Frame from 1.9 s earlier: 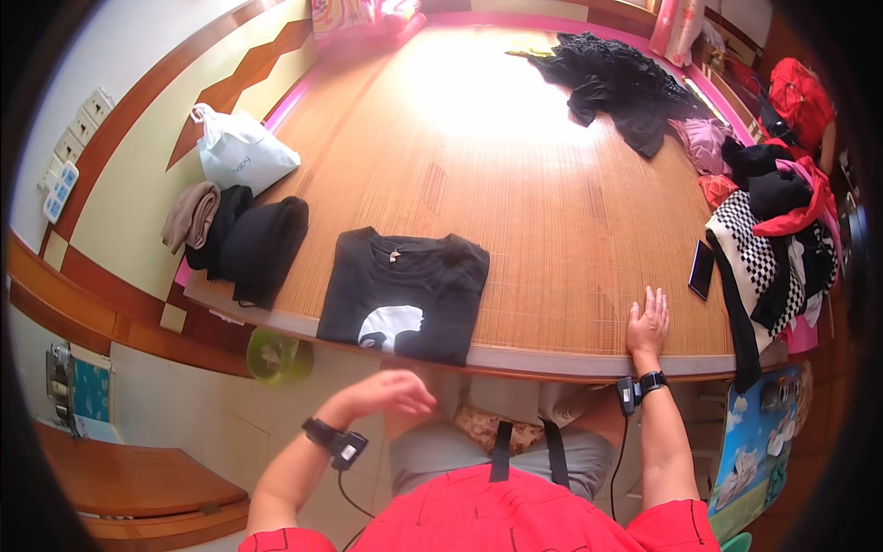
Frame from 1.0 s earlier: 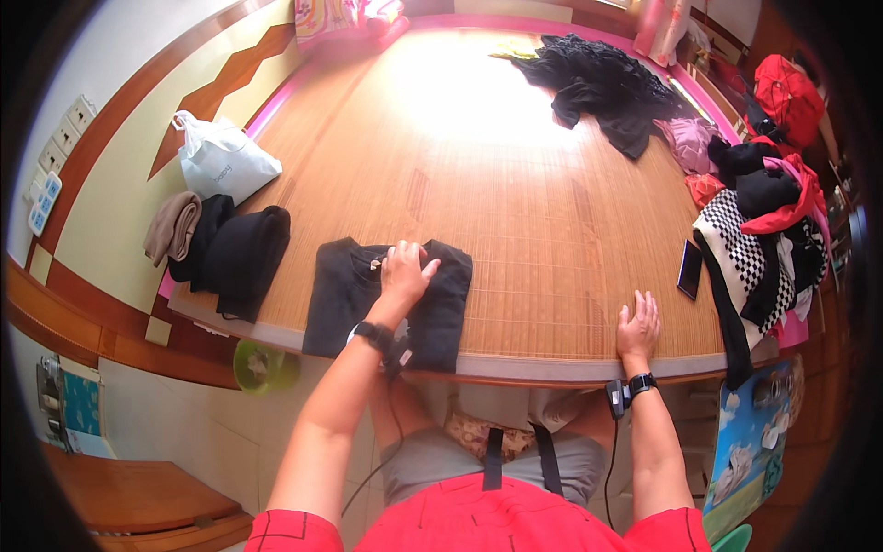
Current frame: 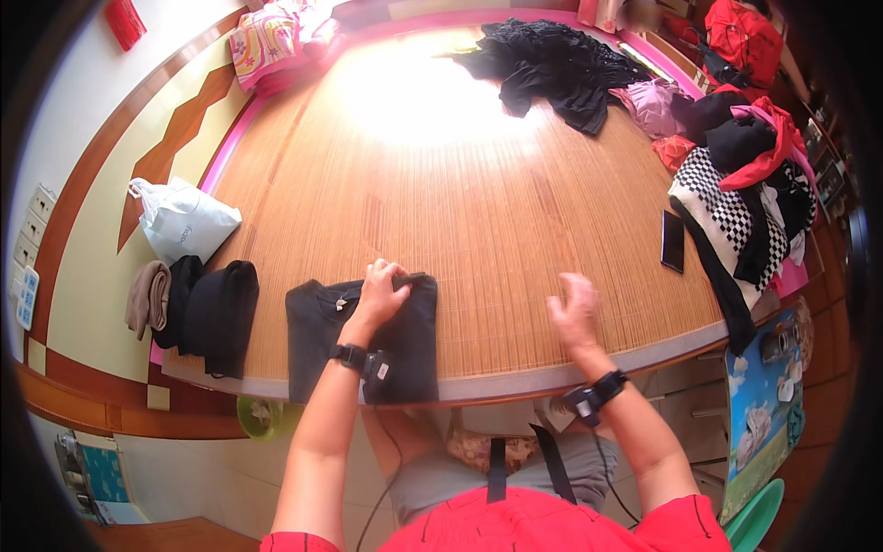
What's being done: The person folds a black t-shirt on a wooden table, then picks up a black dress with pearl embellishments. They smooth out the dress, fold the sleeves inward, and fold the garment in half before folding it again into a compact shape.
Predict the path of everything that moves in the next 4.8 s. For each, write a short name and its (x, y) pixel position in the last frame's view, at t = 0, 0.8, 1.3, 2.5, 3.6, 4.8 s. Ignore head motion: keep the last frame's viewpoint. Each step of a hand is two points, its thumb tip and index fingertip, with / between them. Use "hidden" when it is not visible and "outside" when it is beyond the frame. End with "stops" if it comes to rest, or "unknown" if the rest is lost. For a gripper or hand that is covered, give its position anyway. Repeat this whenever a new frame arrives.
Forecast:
black t-shirt with white print: (362, 338) (371, 331) (365, 332) (359, 342) (284, 212) (295, 207)
left hand: (407, 286)/(402, 274) (396, 273)/(393, 249) (342, 326)/(319, 297) (392, 404)/(382, 362) (295, 246)/(281, 228) (420, 199)/(402, 180)
right hand: (554, 298)/(566, 276) (412, 273)/(413, 271) (369, 336)/(383, 288) (583, 276)/(595, 250) (575, 286)/(587, 258) (542, 181)/(556, 161)

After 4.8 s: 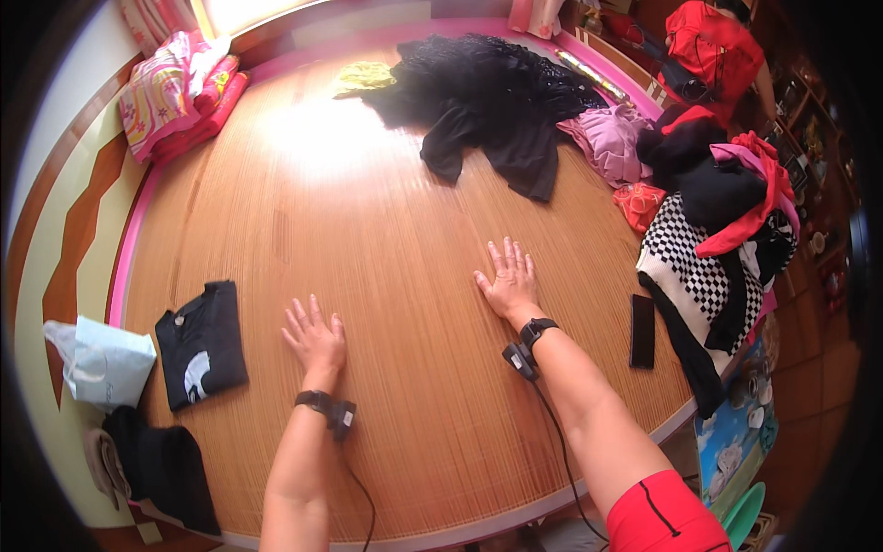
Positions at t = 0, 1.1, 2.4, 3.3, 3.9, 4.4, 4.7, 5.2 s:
black dress with pearls: (521, 149) (521, 149) (474, 160) (456, 210) (441, 266) (427, 302) (427, 386) (393, 447)
black garment with sparkly dots: (462, 90) (462, 90) (426, 102) (401, 134) stops
left hand: (335, 319)/(309, 297) (335, 306)/(307, 289) (333, 320)/(317, 334) (344, 299)/(323, 309) (343, 291)/(324, 287) (379, 405)/(359, 373) (396, 494)/(380, 470) outside/(284, 550)
right hand: (477, 274)/(493, 243) (465, 132)/(442, 100) (339, 206)/(327, 170) (410, 216)/(408, 212) (406, 346)/(405, 312) (405, 404)/(409, 368) (426, 500)/(413, 481) (549, 449)/(565, 425)

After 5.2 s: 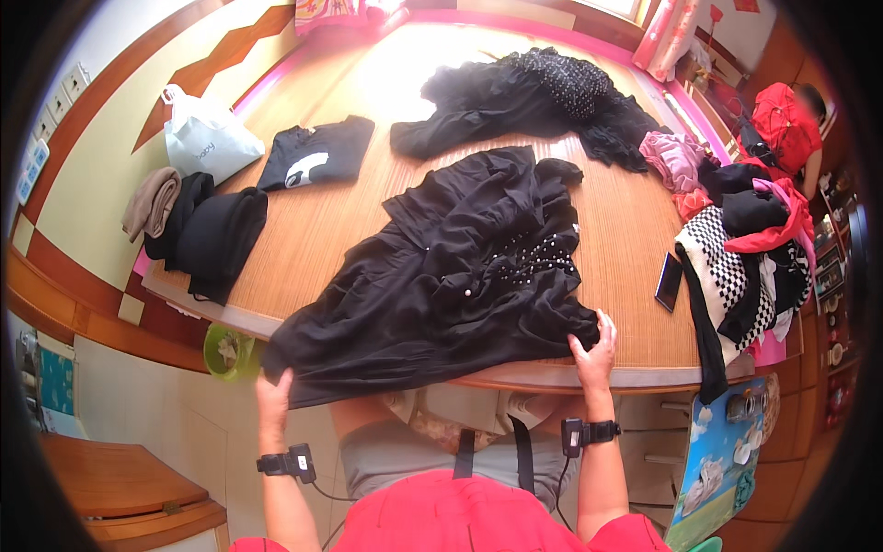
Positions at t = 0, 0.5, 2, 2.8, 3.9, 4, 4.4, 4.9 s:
black dress with pearls: (448, 276) (455, 288) (461, 308) (485, 299) stops
left hand: (290, 369)/(276, 351) (267, 369)/(267, 362) (265, 358)/(263, 355) (546, 285)/(552, 255) unknown
right hand: (575, 335)/(596, 313) (584, 428)/(581, 419) (595, 414)/(599, 428) (590, 306)/(598, 291) (591, 302)/(586, 284) stops

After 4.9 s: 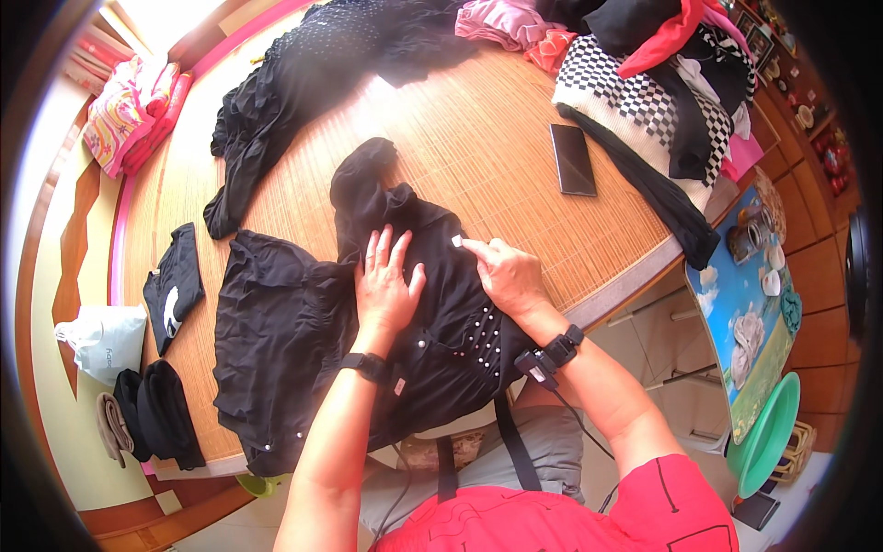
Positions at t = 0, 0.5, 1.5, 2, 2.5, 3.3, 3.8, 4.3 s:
black dress with pearls: (370, 324) (370, 324) (352, 347) (243, 318) (64, 310) (93, 304) (51, 318) (260, 289)
right hand: (482, 258)/(469, 243) (530, 271)/(532, 253) (562, 355)/(558, 357) unknown

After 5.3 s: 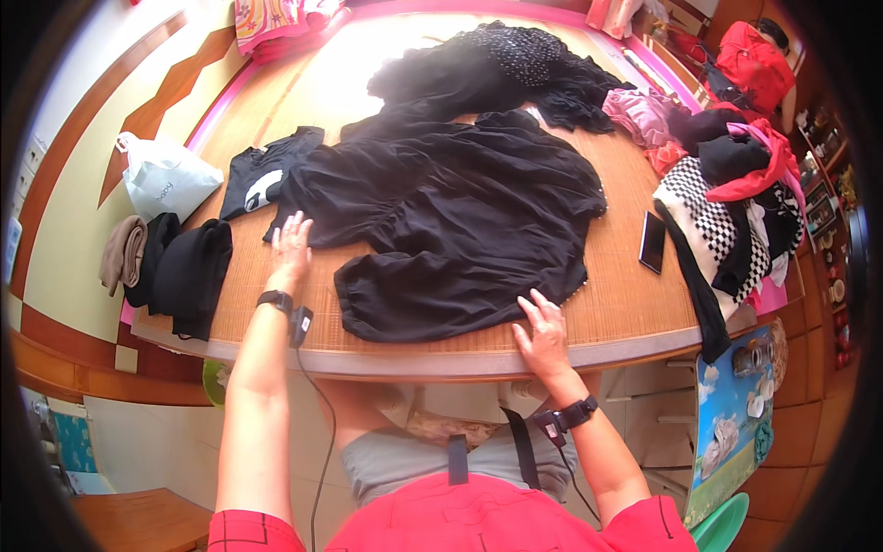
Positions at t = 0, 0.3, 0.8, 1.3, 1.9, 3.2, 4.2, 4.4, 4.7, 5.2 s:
black dress with pearls: (448, 221) (434, 218) (462, 265) (466, 261) (461, 269) (442, 266) (447, 260) (451, 263) (453, 269) (445, 270)
left hand: (304, 249)/(308, 222) (304, 254)/(307, 245) (372, 416)/(372, 409) (366, 351)/(370, 338) (353, 363)/(337, 331) (269, 283)/(262, 281) (354, 167)/(345, 156) (356, 226)/(358, 215) (361, 289)/(368, 273) (347, 186)/(350, 190)
right hand: (516, 327)/(519, 301) (551, 317)/(548, 308) (638, 332)/(638, 321) (596, 314)/(610, 298) (613, 328)/(622, 305) (578, 289)/(591, 270) (587, 290)/(600, 262) (590, 291)/(603, 264) stops

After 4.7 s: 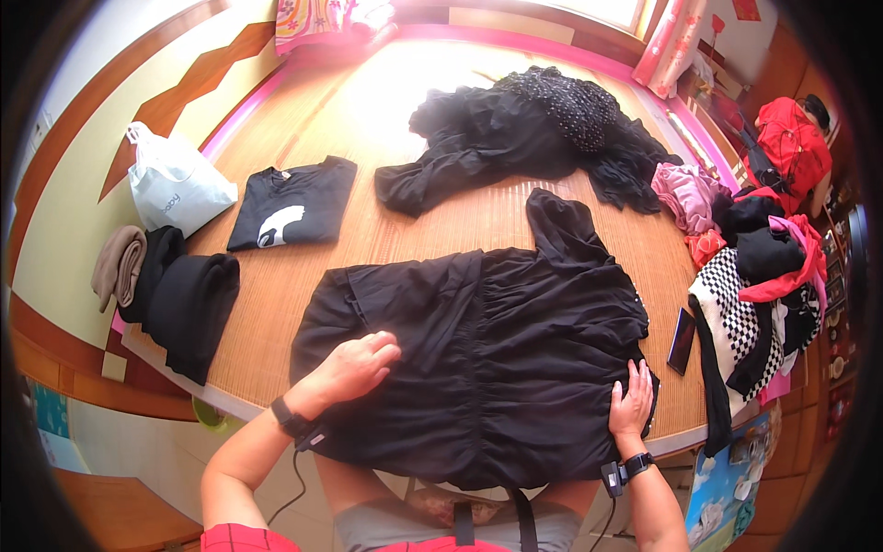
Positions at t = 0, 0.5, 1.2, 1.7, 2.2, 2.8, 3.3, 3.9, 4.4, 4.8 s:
black dress with pearls: (483, 352) (478, 359) (484, 355) (468, 355) (474, 340) (481, 348) (483, 353) (477, 356) (476, 329) (482, 318)
left hand: (387, 370)/(397, 357) (384, 250)/(387, 254) (384, 229)/(373, 200) (362, 241)/(358, 238) (313, 160)/(316, 153) (378, 171)/(368, 164) (370, 389)/(361, 344) (374, 324)/(355, 287) (376, 282)/(360, 247) (379, 262)/(365, 229)
right hand: (619, 385)/(634, 362) (622, 388)/(637, 365) (617, 386)/(635, 364) (577, 240)/(596, 221) (642, 214)/(639, 212) (588, 207)/(599, 190) (607, 384)/(626, 347) (589, 336)/(613, 308) (586, 302)/(611, 276) (586, 291)/(611, 266)

